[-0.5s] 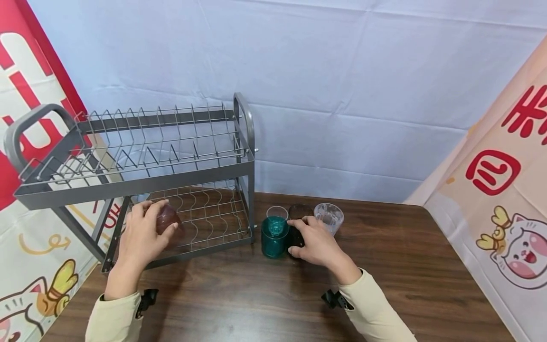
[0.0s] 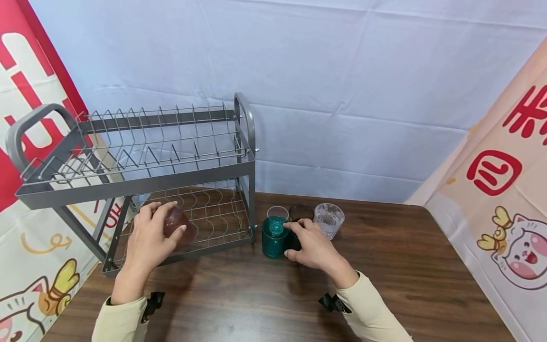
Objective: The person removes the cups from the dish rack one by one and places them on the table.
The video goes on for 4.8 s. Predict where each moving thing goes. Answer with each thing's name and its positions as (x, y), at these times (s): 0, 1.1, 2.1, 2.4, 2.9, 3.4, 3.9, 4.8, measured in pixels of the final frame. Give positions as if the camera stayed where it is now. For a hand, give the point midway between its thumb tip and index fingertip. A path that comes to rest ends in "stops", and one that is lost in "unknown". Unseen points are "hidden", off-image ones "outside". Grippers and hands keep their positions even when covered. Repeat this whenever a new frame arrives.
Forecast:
translucent purple cup: (177, 222) (195, 225) (211, 228) (216, 229) (219, 230) (222, 231) (229, 234) (236, 235)
left hand: (185, 216) (204, 219) (209, 221) (209, 222) (212, 222) (215, 224) (221, 227) (228, 230)
right hand: (291, 238) (277, 239) (269, 236) (270, 234) (269, 233) (268, 232) (265, 232) (258, 233)

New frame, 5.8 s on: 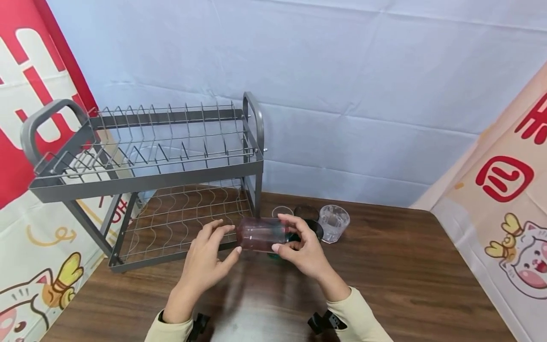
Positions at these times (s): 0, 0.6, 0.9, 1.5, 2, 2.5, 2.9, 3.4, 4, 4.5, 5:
translucent purple cup: (262, 235) (284, 229) (295, 227) (316, 231) (328, 237) (338, 238) (344, 236) (344, 237) (335, 244) (331, 243) (331, 245)
left hand: (243, 238) (255, 233) (262, 233) (279, 243) (289, 251) (299, 257) (306, 263) (314, 266) (318, 273) (316, 275) (313, 275)
right hand: (283, 230) (301, 224) (309, 223) (327, 226) (336, 231) (346, 231) (351, 226) (351, 226) (338, 235) (333, 234) (332, 233)

